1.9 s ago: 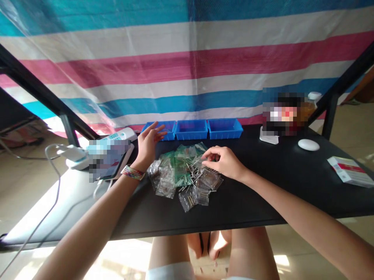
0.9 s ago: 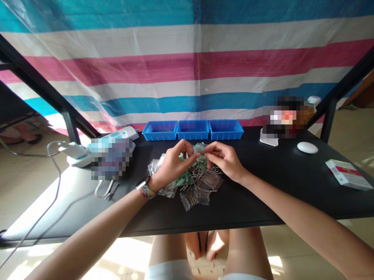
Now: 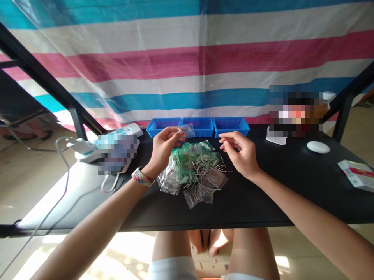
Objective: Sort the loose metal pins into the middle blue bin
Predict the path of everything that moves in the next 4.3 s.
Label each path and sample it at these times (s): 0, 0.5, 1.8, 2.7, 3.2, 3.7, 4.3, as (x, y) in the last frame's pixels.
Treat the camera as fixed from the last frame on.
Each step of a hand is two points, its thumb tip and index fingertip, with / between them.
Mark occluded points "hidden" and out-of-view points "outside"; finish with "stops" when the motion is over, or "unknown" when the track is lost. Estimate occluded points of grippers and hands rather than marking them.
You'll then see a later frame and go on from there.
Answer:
small clear plastic bag: (187, 131) (166, 122) (167, 127) stops
small green plastic bag: hidden hidden (205, 146) (249, 111) (224, 127) stops
small green plastic bag: hidden hidden hidden hidden (196, 154) (202, 145) (203, 144)
left hand: (183, 131)/(181, 131) (165, 123)/(162, 122) (203, 151)/(199, 148) (193, 150)/(199, 147) (191, 156)/(198, 150) (202, 152)/(198, 143) (203, 150)/(203, 145)
right hand: (223, 142)/(218, 138) (212, 160)/(211, 155) (214, 145)/(212, 138) (253, 113)/(254, 109) (232, 130)/(227, 131) (206, 153)/(205, 148) (208, 153)/(203, 154)

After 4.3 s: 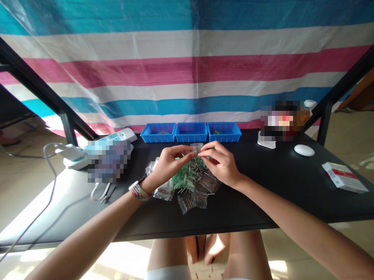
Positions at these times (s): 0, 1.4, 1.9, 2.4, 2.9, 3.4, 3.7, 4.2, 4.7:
small green plastic bag: (197, 149) (197, 149) (200, 153) (226, 128) (218, 132) stops
small green plastic bag: hidden hidden hidden (206, 161) (205, 158) (206, 155) (205, 146) (196, 150) (197, 154)
right hand: (201, 158)/(197, 159) (204, 147)/(201, 148) (202, 154)/(199, 152) (227, 130)/(228, 118) (205, 162)/(204, 154) (205, 160)/(204, 152) (202, 152)/(204, 143) (202, 151)/(202, 137) (202, 154)/(202, 153)

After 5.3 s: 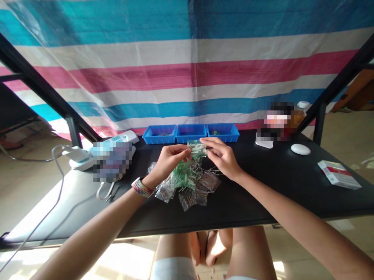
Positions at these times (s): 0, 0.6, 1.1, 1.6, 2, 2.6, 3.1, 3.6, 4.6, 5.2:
small green plastic bag: (197, 149) (247, 109) (222, 132) (222, 132) (222, 132) (222, 132) (222, 132) hidden hidden hidden
small green plastic bag: hidden (195, 154) (196, 151) (201, 145) (195, 148) (198, 156) (240, 109) (217, 133) (217, 133) hidden
small green plastic bag: hidden hidden hidden hidden hidden hidden hidden (182, 154) (197, 145) (198, 137)
left hand: (193, 150)/(193, 155) (186, 153)/(188, 151) (190, 157)/(193, 152) (190, 154)/(195, 144) (193, 153)/(192, 151) (190, 153)/(198, 147) (189, 159)/(193, 156) (185, 154)/(189, 151) (193, 142)/(187, 141) (198, 140)/(197, 144)
right hand: (206, 150)/(200, 142) (245, 117)/(243, 108) (200, 154)/(195, 149) (206, 144)/(202, 142) (200, 149)/(197, 145) (199, 157)/(198, 154) (240, 120)/(237, 110) (218, 138)/(213, 137) (200, 147)/(199, 144) (207, 142)/(203, 138)

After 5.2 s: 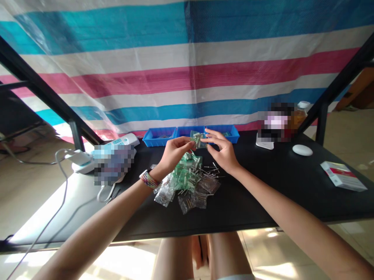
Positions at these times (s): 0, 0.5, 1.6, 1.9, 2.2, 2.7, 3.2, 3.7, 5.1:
small green plastic bag: (198, 139) (200, 147) (217, 136) (217, 136) (217, 136) hidden hidden hidden hidden
small green plastic bag: hidden hidden (185, 153) (188, 147) (194, 150) (195, 148) (201, 143) (220, 135) (220, 135)
small green plastic bag: hidden hidden hidden hidden hidden hidden (196, 162) (196, 162) (197, 152)
left hand: (197, 143)/(196, 146) (199, 152)/(196, 151) (188, 156)/(189, 150) (190, 151)/(187, 138) (195, 152)/(190, 144) (193, 149)/(193, 154) (193, 150)/(193, 149) (193, 162)/(195, 158) (195, 154)/(193, 154)
right hand: (206, 145)/(202, 140) (202, 148)/(203, 144) (215, 142)/(211, 143) (199, 152)/(198, 148) (194, 155)/(197, 154) (200, 149)/(198, 148) (203, 144)/(202, 142) (228, 134)/(225, 127) (199, 148)/(203, 149)

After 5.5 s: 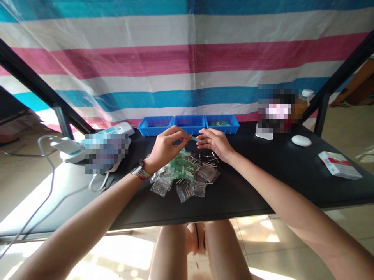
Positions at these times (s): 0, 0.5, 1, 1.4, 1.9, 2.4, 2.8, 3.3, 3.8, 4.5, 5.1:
small green plastic bag: (195, 138) (194, 141) (196, 142) (218, 116) (216, 123) (216, 123) (216, 123) (216, 123) hidden hidden hidden
small green plastic bag: hidden hidden hidden hidden hidden hidden hidden (182, 150) (184, 135) (194, 142) (194, 139)
left hand: (189, 138)/(192, 139) (189, 139)/(191, 142) (189, 141)/(191, 143) (186, 136)/(187, 136) (181, 140)/(184, 140) (180, 141)/(182, 141) (176, 138)/(178, 140) (180, 149)/(180, 145) (186, 130)/(182, 127) (193, 136)/(189, 147) (194, 140)/(191, 144)
right hand: (201, 129)/(201, 133) (198, 140)/(195, 137) (196, 144)/(197, 139) (219, 118)/(222, 115) (223, 125)/(221, 121) (224, 123)/(221, 122) (221, 126)/(221, 121) (220, 126)/(216, 123) (205, 131)/(205, 121) (199, 140)/(192, 141) (196, 141)/(197, 138)

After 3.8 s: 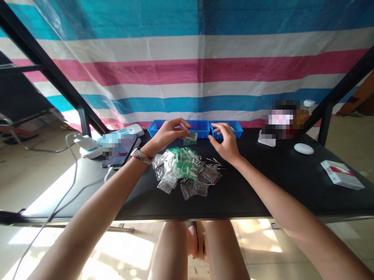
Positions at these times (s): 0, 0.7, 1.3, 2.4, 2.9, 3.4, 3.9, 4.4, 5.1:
small green plastic bag: (191, 138) (199, 144) (199, 142) (218, 128) (223, 128) (223, 128) (223, 128) (223, 128) hidden
small green plastic bag: hidden hidden hidden hidden hidden hidden (200, 136) (200, 141) (220, 127)
left hand: (192, 133)/(188, 130) (198, 139)/(194, 149) (199, 142)/(196, 146) unknown
right hand: (210, 136)/(210, 126) (203, 143)/(197, 144) (201, 143)/(201, 142) (219, 133)/(219, 125) (195, 155)/(196, 154) (198, 148)/(201, 150) (204, 135)/(206, 138) (201, 140)/(202, 138) (227, 129)/(226, 129)

